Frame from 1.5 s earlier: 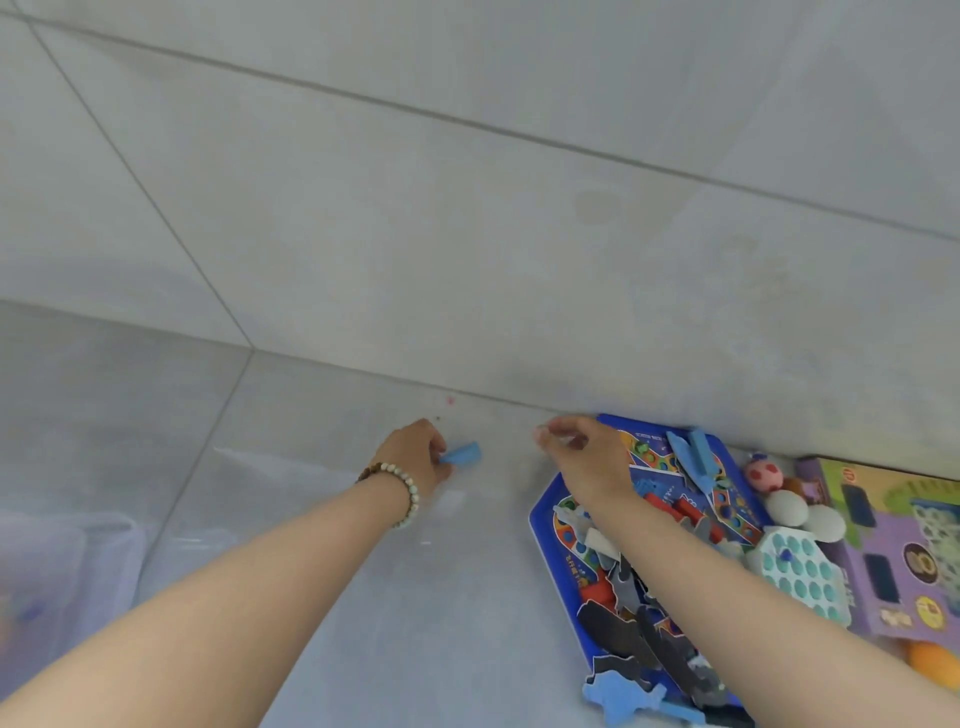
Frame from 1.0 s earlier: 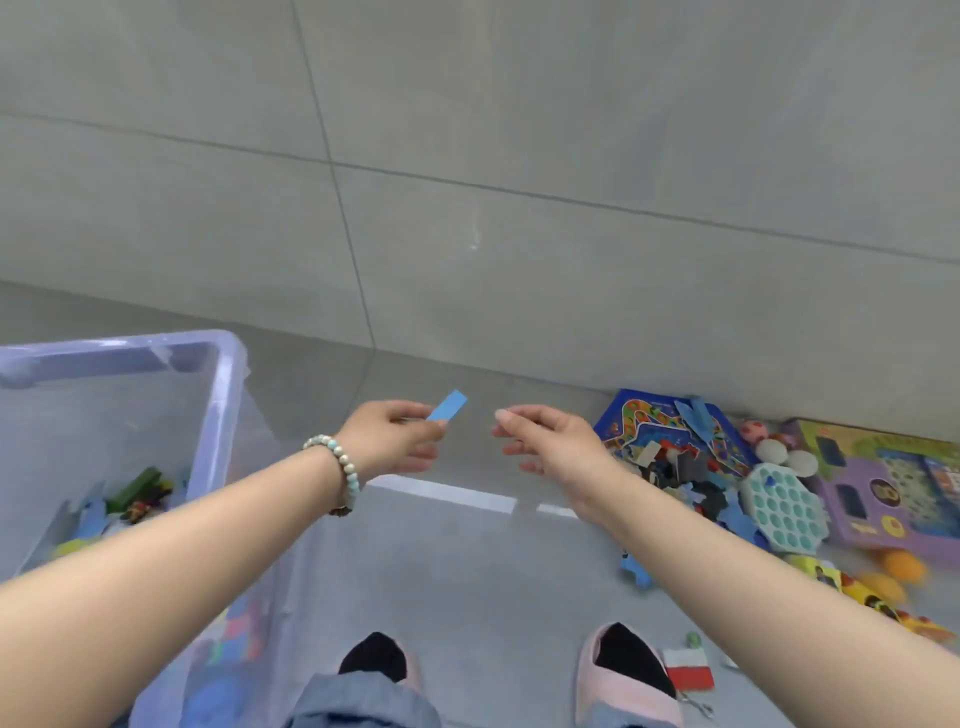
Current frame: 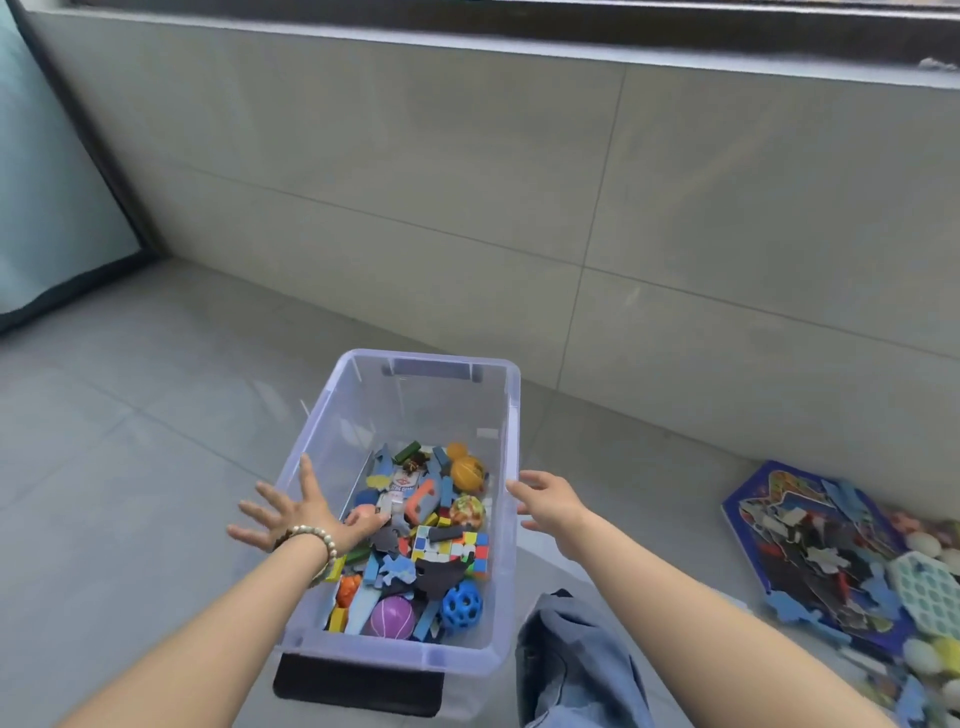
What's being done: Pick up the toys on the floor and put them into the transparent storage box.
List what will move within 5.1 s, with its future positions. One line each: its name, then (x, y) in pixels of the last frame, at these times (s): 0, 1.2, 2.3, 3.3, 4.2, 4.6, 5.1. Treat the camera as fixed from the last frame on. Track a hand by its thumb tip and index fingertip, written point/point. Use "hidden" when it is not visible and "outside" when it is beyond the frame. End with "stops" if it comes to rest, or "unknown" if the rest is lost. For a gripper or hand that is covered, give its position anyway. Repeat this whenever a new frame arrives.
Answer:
transparent storage box: (413, 510) (574, 466) (864, 546) stops
red block: (826, 706) (826, 706) (826, 706) (833, 688) (795, 688) (795, 703) hidden
white block: (819, 688) (819, 688) (819, 688) (841, 666) (788, 655) hidden hidden
white block: hidden hidden outside (879, 687) (809, 683) (803, 685) (801, 681)
white block: hidden hidden (876, 708) (876, 708) (876, 708) (876, 706) (847, 694)
long light blue puzzle piece: hidden hidden (918, 701) (918, 701) (907, 700) (772, 661) (783, 679)
left hand: (390, 508)/(301, 452) (587, 443)/(528, 383) (824, 716)/(810, 667) (845, 704)/(855, 692) (816, 663)/(822, 669) (808, 670)/(820, 675) (797, 637)/(816, 667)
right hand: (507, 481)/(521, 475) (702, 479)/(707, 482) outside (878, 703)/(885, 708) (903, 722)/outside (884, 710)/(891, 716) (841, 705)/(857, 706)

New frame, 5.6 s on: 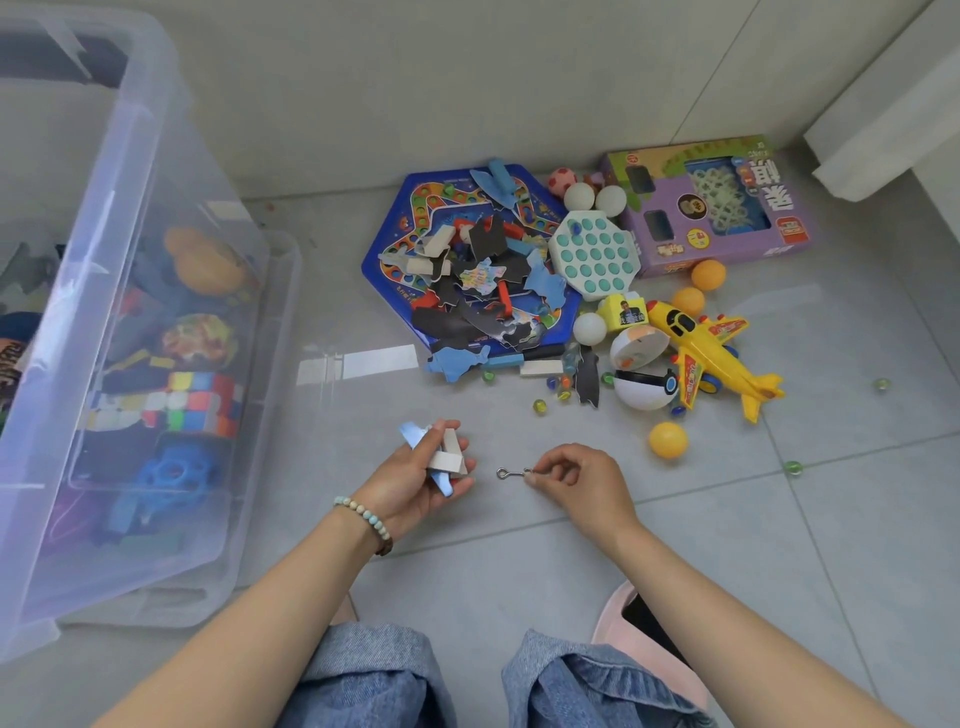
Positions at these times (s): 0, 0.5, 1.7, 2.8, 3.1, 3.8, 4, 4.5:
handful of glass marbles: (557, 390) (557, 390) hidden (552, 389) (547, 395) (465, 442) (477, 440) (464, 456)
left hand: (443, 422)/(462, 424) (435, 410)/(450, 419) (75, 172)/(141, 187) (486, 410)/(509, 420) (477, 404)/(504, 420) (456, 408)/(494, 408) (472, 412)/(492, 416) (472, 435)/(490, 434)
right hand: (526, 477)/(534, 471) (527, 483)/(535, 483) (410, 317)/(407, 302) (537, 399)/(541, 376) (533, 400)/(531, 383) (472, 436)/(465, 409) (541, 399)/(544, 375) (531, 449)/(538, 393)

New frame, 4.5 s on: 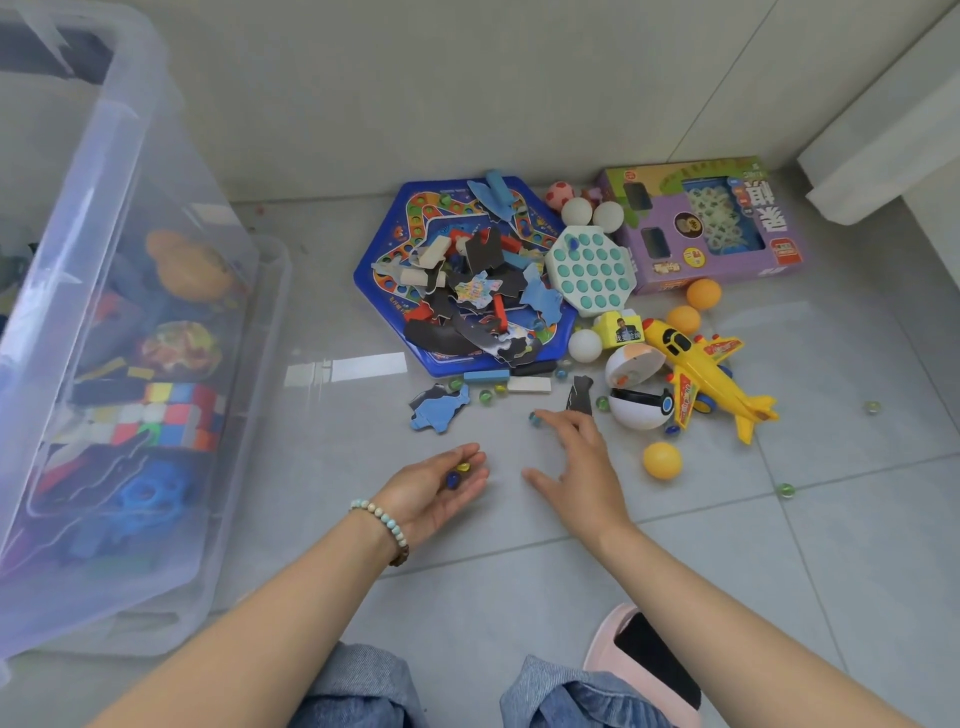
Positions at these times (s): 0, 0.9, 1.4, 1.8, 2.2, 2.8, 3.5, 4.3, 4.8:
orange ping-pong ball: (662, 461) (703, 512) (545, 532) (503, 532) (442, 489) (404, 492) (389, 489) (448, 478) (444, 484)
handful of glass marbles: (456, 474) (551, 514) (572, 519) (532, 515) (466, 470) (426, 469) (402, 460) (465, 448) (463, 455)
left hand: (465, 453)/(483, 453) (559, 486)/(584, 499) (571, 489)/(592, 508) (539, 486)/(564, 496) (465, 443)/(485, 446) (416, 438)/(447, 437) (401, 436)/(425, 436) (469, 424)/(492, 426) (461, 430)/(489, 432)
right hand: (524, 468)/(533, 410) (657, 503)/(676, 474) (618, 516)/(622, 494) (565, 505)/(580, 480) (509, 413)/(511, 391) (439, 417)/(434, 397) (451, 394)/(454, 386) (556, 383)/(570, 349) (555, 392)/(554, 376)

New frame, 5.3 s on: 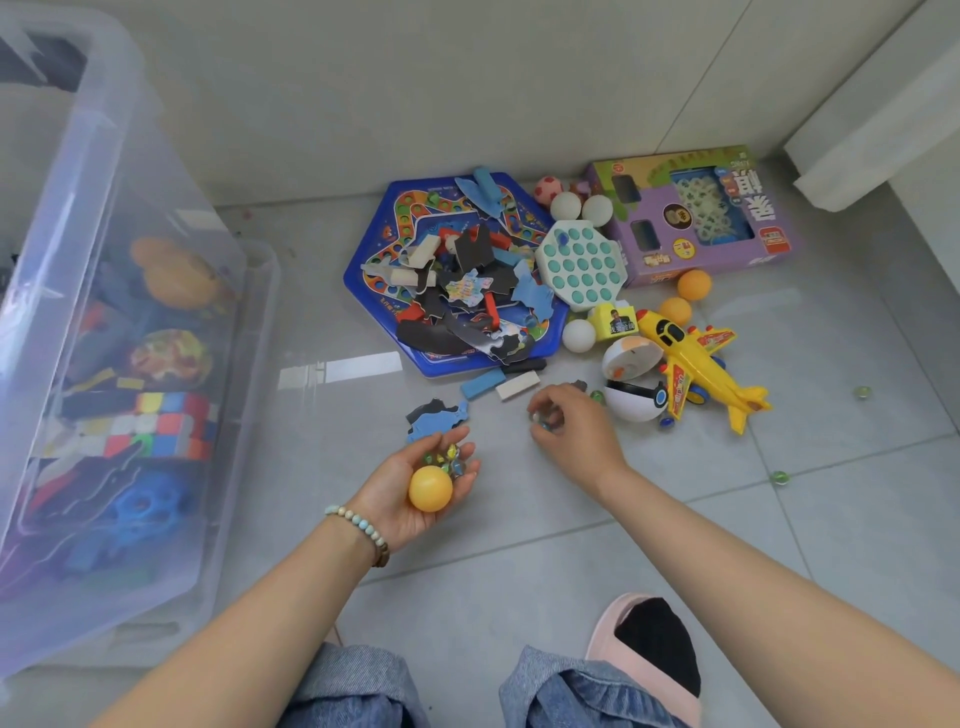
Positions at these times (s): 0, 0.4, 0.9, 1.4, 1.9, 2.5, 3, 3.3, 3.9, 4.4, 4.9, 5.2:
orange ping-pong ball: (430, 489) (429, 452) (57, 384) (40, 345) (24, 309) (24, 309) (24, 309) (24, 309) (24, 309) hidden hidden hidden
white and gray poke ball: (634, 386) (634, 386) (634, 386) (634, 386) (634, 386) (612, 374) (531, 304) (23, 213) (0, 294) stops
blue animal-shaped puzzle piece: (435, 423) (435, 423) (435, 423) (435, 423) (435, 423) (435, 423) (435, 423) (435, 423) (435, 423) (441, 419) (428, 412) (468, 450)
black puzzle piece: (574, 407) (574, 407) (574, 407) (574, 407) (574, 407) (574, 407) (574, 407) (574, 407) (574, 407) (563, 407) (552, 421) (518, 422)
handful of glass marbles: (447, 459) (445, 433) outside hidden hidden hidden hidden hidden hidden hidden hidden hidden
left hand: (444, 438)/(471, 437) (446, 400)/(471, 408) outside outside (520, 353)/(517, 354) (597, 372)/(602, 389) (494, 261)/(529, 320) outside (308, 238)/(344, 244) (461, 435)/(432, 391) (444, 425)/(438, 396) (454, 418)/(486, 422)
right hand: (533, 425)/(527, 411) (446, 426)/(441, 408) outside outside/(36, 299) (662, 371)/(685, 349) (602, 406)/(624, 339) (535, 358)/(524, 239) outside (554, 373)/(558, 316) (556, 426)/(569, 386) (543, 427)/(551, 414) (501, 415)/(509, 405)

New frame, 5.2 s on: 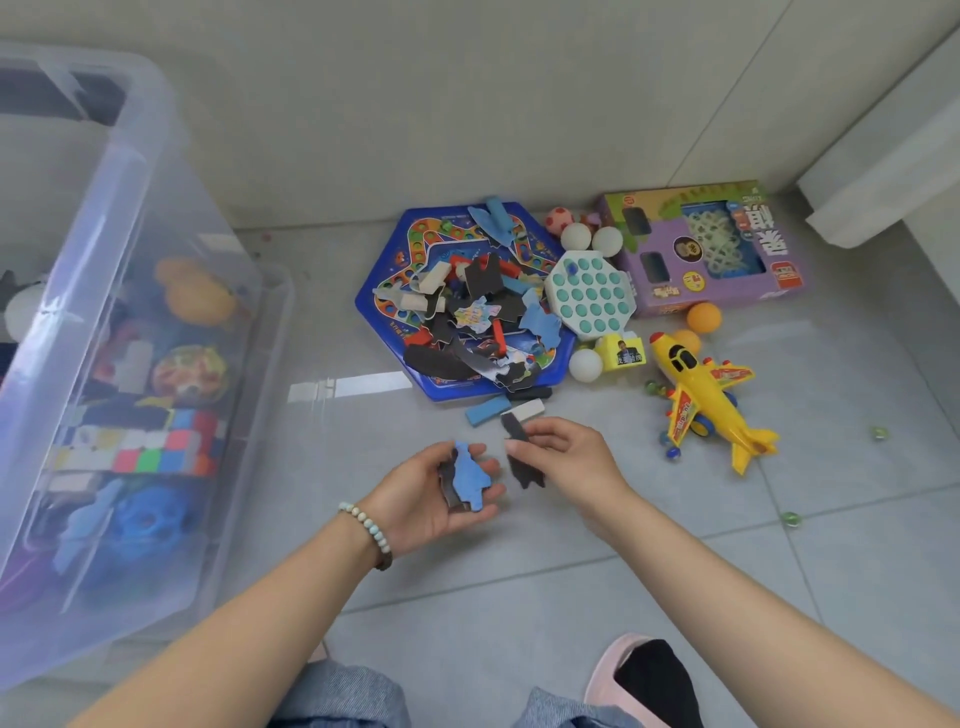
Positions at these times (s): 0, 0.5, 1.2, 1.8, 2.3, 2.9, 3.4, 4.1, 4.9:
blue animal-shaped puzzle piece: (470, 477) (467, 445) (464, 451) (418, 455) (410, 456) (403, 455) (404, 459) (382, 459) hidden
black puzzle piece: (521, 452) (452, 460) (449, 469) (414, 483) (405, 483) (398, 483) (398, 490) (392, 493) hidden
white block: (526, 410) (526, 410) (526, 410) (526, 410) (508, 435) (471, 455) (437, 474) (367, 505) outside
small blue block: (487, 410) (487, 410) (487, 410) (487, 410) (487, 410) (487, 410) (487, 410) (441, 412) outside
black block: (530, 393) (530, 393) (530, 393) (530, 393) (502, 418) (487, 424) (440, 436) (379, 470) outside
left hand: (457, 445)/(488, 450) (449, 416)/(476, 418) (423, 421)/(475, 435) (389, 433)/(435, 440) (381, 436)/(427, 439) (372, 436)/(419, 439) (381, 442)/(430, 449) (361, 443)/(405, 446) outside
right hand: (504, 444)/(512, 434) (548, 428)/(549, 414) (484, 447)/(495, 430) (503, 430)/(506, 388) (486, 451)/(488, 399) (463, 437)/(467, 394) (431, 441)/(426, 419) (440, 420)/(449, 408) outside

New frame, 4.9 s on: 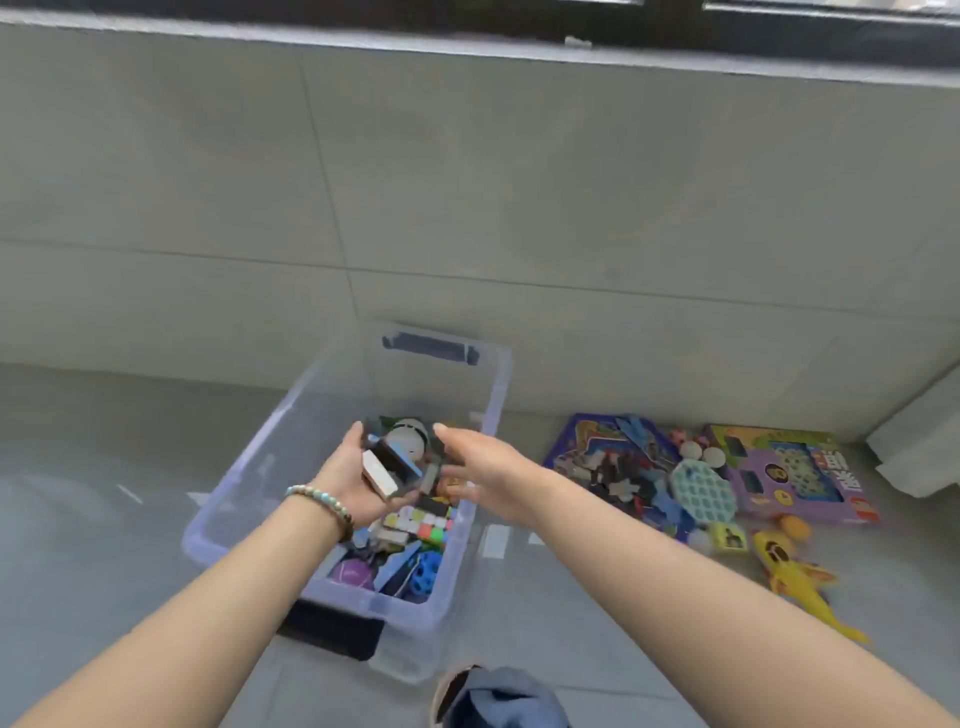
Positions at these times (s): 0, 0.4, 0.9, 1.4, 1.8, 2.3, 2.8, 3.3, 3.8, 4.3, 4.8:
yellow toy airplane: (799, 584) (799, 584) (799, 584) (790, 585) (813, 579) (750, 548) (731, 531) (717, 531) (706, 519) (702, 509) (698, 506)
green glass marble: (885, 719) (885, 719) (885, 719) (885, 719) (885, 719) (884, 673) (847, 656) hidden hidden hidden hidden
light blue glass marble: hidden hidden hidden hidden hidden (840, 626) (839, 629) (816, 614) (795, 599) (776, 586) hidden
left hand: (360, 421)/(411, 445) (417, 421)/(434, 438) (709, 511)/(709, 518) (779, 576)/(777, 600) (789, 551)/(789, 562) (730, 522)/(736, 531) (712, 508)/(719, 515) (698, 508)/(704, 516) (687, 496)/(690, 503) (682, 486)/(685, 494) (682, 483)/(683, 492)
right hand: (433, 427)/(425, 435) (535, 457)/(531, 462) (836, 554)/(846, 554) (823, 616)/(824, 619) (903, 663)/(901, 657) (891, 656)/(881, 643) (836, 612)/(833, 621) (766, 611)/(780, 624) (759, 559)/(767, 570) (740, 566)/(756, 565) (771, 564)/(772, 571)

